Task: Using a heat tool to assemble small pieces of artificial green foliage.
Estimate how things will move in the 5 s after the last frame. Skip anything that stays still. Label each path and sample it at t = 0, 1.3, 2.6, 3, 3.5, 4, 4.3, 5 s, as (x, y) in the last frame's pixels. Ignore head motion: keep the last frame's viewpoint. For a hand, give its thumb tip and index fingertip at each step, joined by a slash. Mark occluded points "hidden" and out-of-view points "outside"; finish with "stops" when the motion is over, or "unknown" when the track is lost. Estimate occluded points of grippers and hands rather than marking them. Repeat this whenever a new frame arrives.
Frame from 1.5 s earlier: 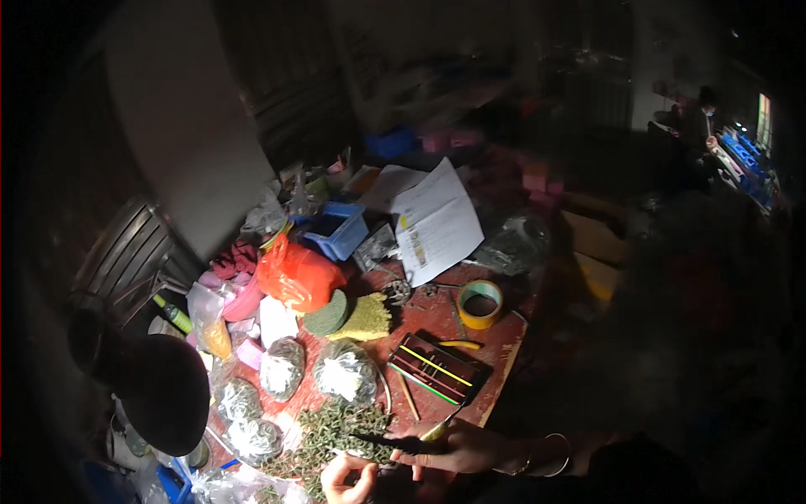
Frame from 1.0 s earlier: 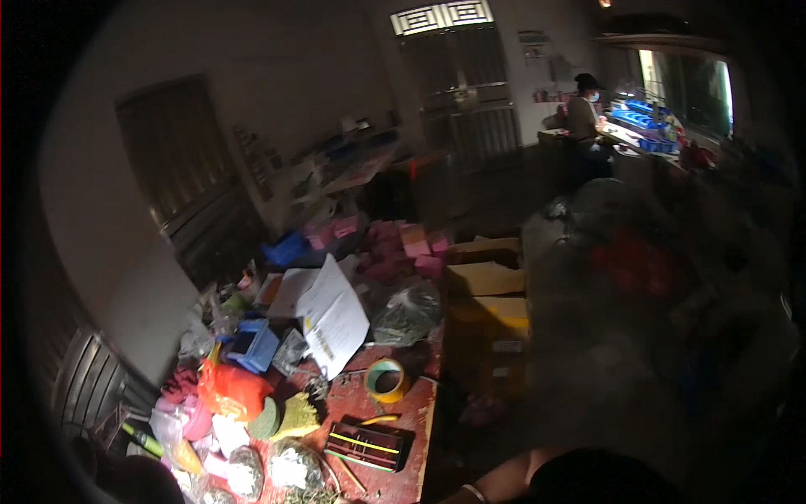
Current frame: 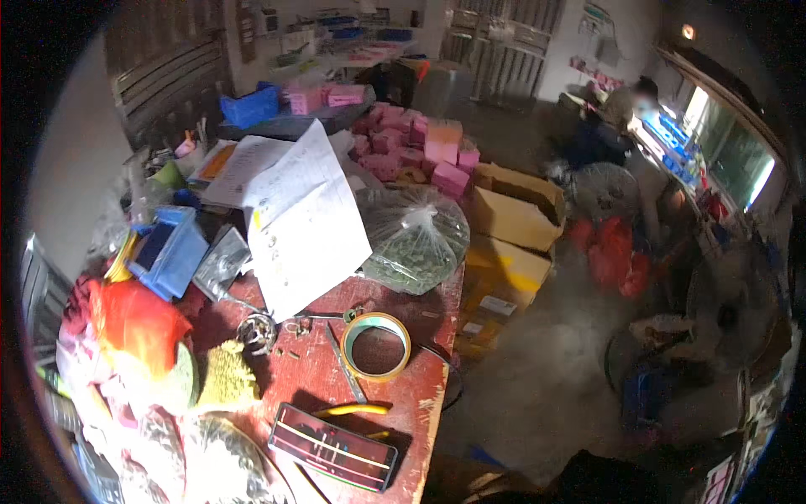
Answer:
left hand: (337, 449)/(338, 446) outside outside outside outside outside outside outside
right hand: (537, 464)/(542, 462) outside outside outside outside outside outside outside

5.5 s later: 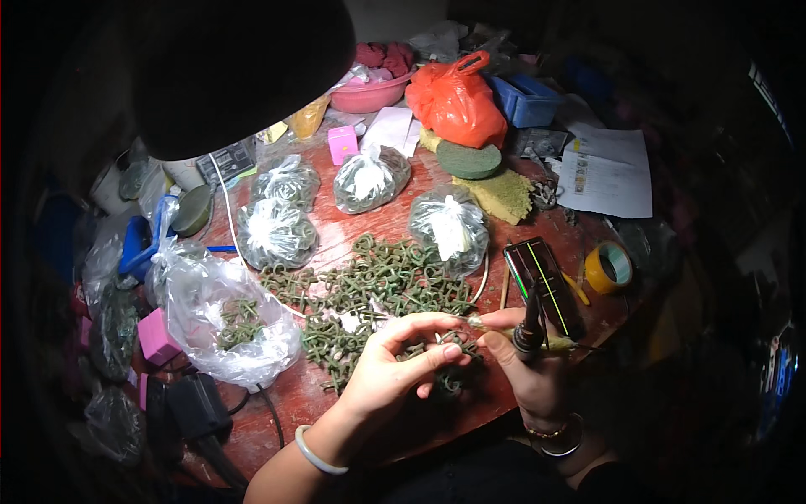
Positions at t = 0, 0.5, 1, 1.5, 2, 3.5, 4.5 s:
dark soldering iron: (530, 331) (561, 338) (498, 363) (558, 339) (541, 323) (558, 315) (538, 270)
yellow-wrapped scraping tool: (519, 333) (532, 338) (522, 355) (520, 341) (520, 331) (533, 327) (566, 289)
small green ring-shaped pieces: (453, 340) (444, 328) (448, 341) (447, 334) (458, 337) (468, 355) (457, 354)
left hand: (453, 345)/(457, 321) (449, 343)/(447, 310) (442, 352)/(438, 327) (442, 346)/(436, 324) (458, 349)/(462, 325) (462, 369)/(478, 337) (456, 371)/(465, 341)
right hand: (486, 341)/(488, 323) (506, 343)/(506, 327) (486, 358)/(477, 342) (496, 354)/(488, 333) (490, 346)/(490, 334) (503, 344)/(502, 330) (529, 306)/(565, 275)

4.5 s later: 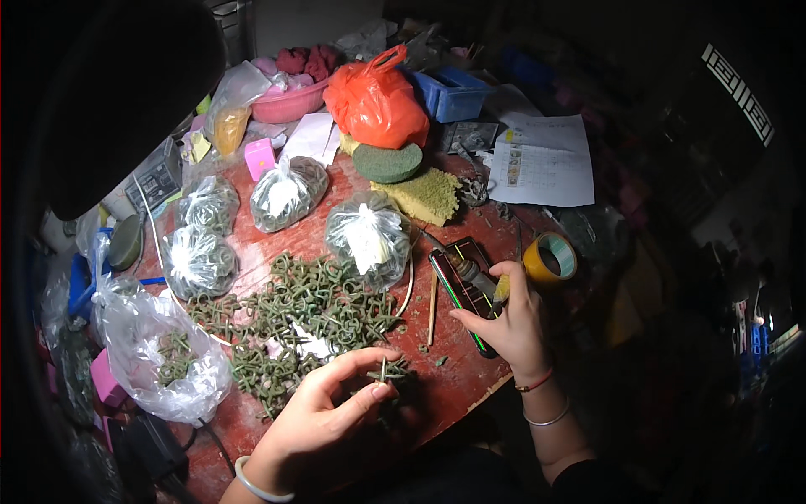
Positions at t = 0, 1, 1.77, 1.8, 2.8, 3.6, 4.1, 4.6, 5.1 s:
dark soldering iron: (469, 271) (517, 357) (474, 343) (473, 346) (455, 365) (478, 357) (452, 365) (455, 347) (489, 313)
yellow-wrapped scraping tool: (502, 289) (480, 360) (445, 354) (443, 358) (441, 357) (456, 352) (466, 358) (471, 336) (458, 335)
small green ring-shaped pieces: (384, 373) (375, 361) (364, 356) (361, 355) (356, 352) (359, 353) (371, 355) (380, 368) (381, 367)
left hand: (384, 391)/(392, 358) (378, 379)/(384, 335) (359, 379)/(373, 332) (354, 376)/(369, 330) (352, 364)/(354, 329) (362, 365)/(356, 334) (368, 371)/(366, 339) (381, 382)/(380, 356) (379, 381)/(381, 353)
right hand: (464, 310)/(499, 273) (442, 370)/(431, 356) (421, 375)/(413, 355) (419, 376)/(411, 356) (413, 369)/(413, 344) (428, 361)/(432, 339) (416, 368)/(419, 354) (419, 357)/(420, 348) (431, 343)/(430, 342)

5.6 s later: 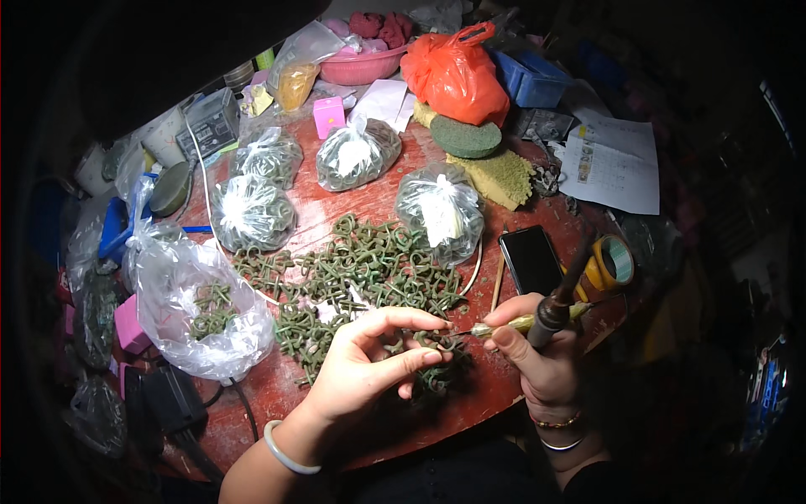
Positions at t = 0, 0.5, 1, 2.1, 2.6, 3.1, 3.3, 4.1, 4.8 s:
dark soldering iron: (554, 310) (545, 304) (537, 323) (560, 315) (504, 290) (529, 353) (534, 355) (533, 339) (456, 259)
yellow-wrapped scraping tool: (524, 323) (518, 324) (516, 331) (537, 320) (535, 321) (512, 346) (526, 344) (519, 338) (516, 298)
small green ring-shaped pieces: (441, 343) (436, 339) (433, 330) (431, 337) (438, 330) (414, 335) (409, 340) (440, 324) (422, 345)
left hand: (433, 353)/(437, 319) (430, 354)/(435, 319) (423, 349)/(423, 314) (430, 349)/(427, 317) (430, 350)/(425, 316) (393, 317)/(410, 327) (397, 319)/(411, 338) (416, 332)/(442, 327) (422, 344)/(427, 340)
right hand: (495, 330)/(493, 321) (494, 336)/(490, 327) (490, 338)/(496, 319) (500, 322)/(501, 306) (473, 316)/(475, 302) (476, 353)/(472, 337) (478, 350)/(474, 334) (485, 334)/(485, 321) (476, 303)/(485, 276)

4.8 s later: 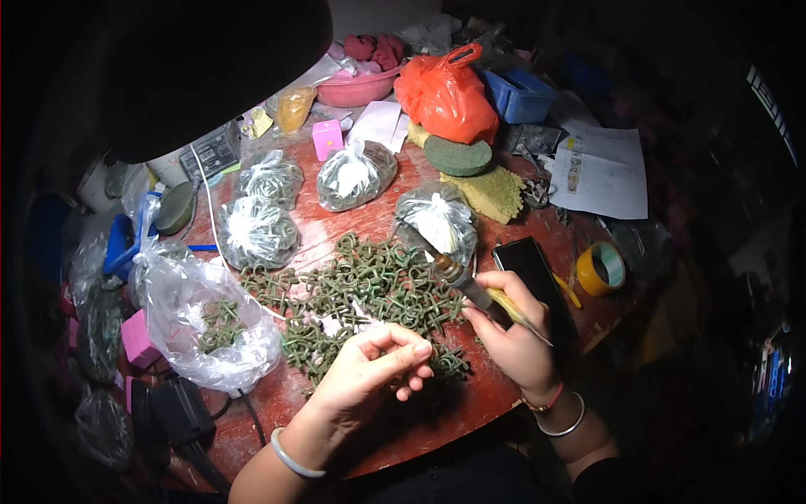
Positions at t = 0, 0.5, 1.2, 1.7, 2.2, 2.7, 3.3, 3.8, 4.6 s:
dark soldering iron: (451, 272) (449, 325) (532, 351) (540, 325) (518, 349) (518, 325) (527, 287) (514, 303) (546, 317)
yellow-wrapped scraping tool: (509, 306) (508, 344) (513, 350) (521, 334) (533, 338) (533, 322) (509, 315) (507, 312) (524, 322)
small green ring-shaped pieces: (422, 353) (435, 343) (439, 353) (443, 353) (443, 358) (445, 366) (439, 362) (439, 357) (433, 349)
left hand: (422, 352)/(426, 349) (436, 365)/(432, 334) (438, 372)/(439, 342) (439, 368)/(446, 338) (428, 367)/(451, 363) (426, 372)/(448, 374) (420, 371)/(448, 369) (420, 363)/(447, 364) (432, 367)/(436, 338)
right hand: (472, 313)/(479, 286) (456, 351)/(463, 327) (476, 361)/(469, 344) (489, 335)/(488, 320) (478, 359)/(483, 342) (479, 354)/(478, 337) (486, 345)/(481, 327) (473, 344)/(471, 329) (494, 332)/(489, 306)

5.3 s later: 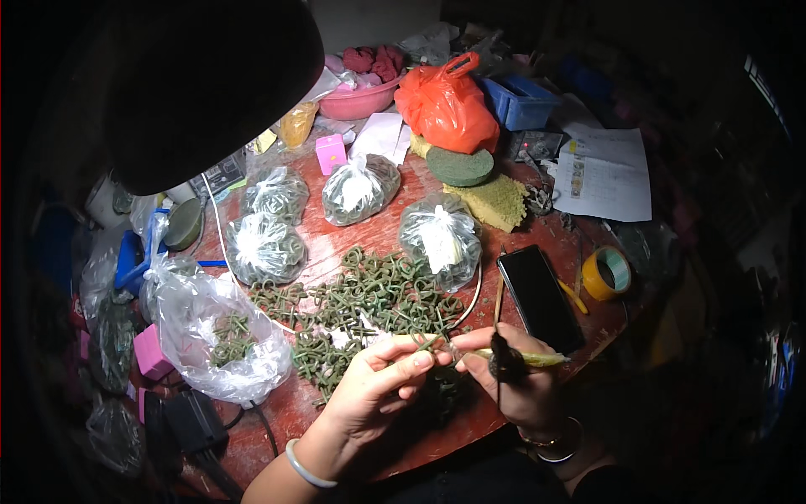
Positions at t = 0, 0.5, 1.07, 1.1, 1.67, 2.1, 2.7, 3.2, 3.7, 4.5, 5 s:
dark soldering iron: (506, 363) (528, 324) (504, 325) (499, 320) (483, 318) (455, 323) (532, 331) (544, 309) (497, 339) (448, 321) (474, 306)
yellow-wrapped scraping tool: (523, 359) (519, 331) (519, 325) (517, 323) (526, 341) (508, 345) (514, 340) (523, 323) (513, 344) (500, 332) (504, 329)
small green ring-shaped pieces: (431, 345) (429, 346) (440, 367) (437, 365) (440, 364) (441, 364) (441, 360) (422, 346) (430, 345) (445, 362) (450, 358)
left hand: (422, 361)/(435, 344) (428, 365)/(432, 338) (436, 383)/(452, 357) (436, 383)/(452, 358) (443, 381)/(433, 355) (435, 374)/(436, 345) (443, 382)/(447, 343) (427, 363)/(427, 330) (433, 364)/(430, 334) (448, 381)/(441, 366) (437, 365)/(450, 358)
right hand: (469, 367)/(462, 341) (487, 337)/(481, 320) (471, 351)/(477, 338) (471, 351)/(476, 338) (467, 339)/(472, 319) (451, 344)/(458, 326) (478, 356)/(477, 340) (488, 336)/(485, 326) (453, 363)/(451, 351) (449, 346)/(447, 328) (456, 348)/(455, 322)

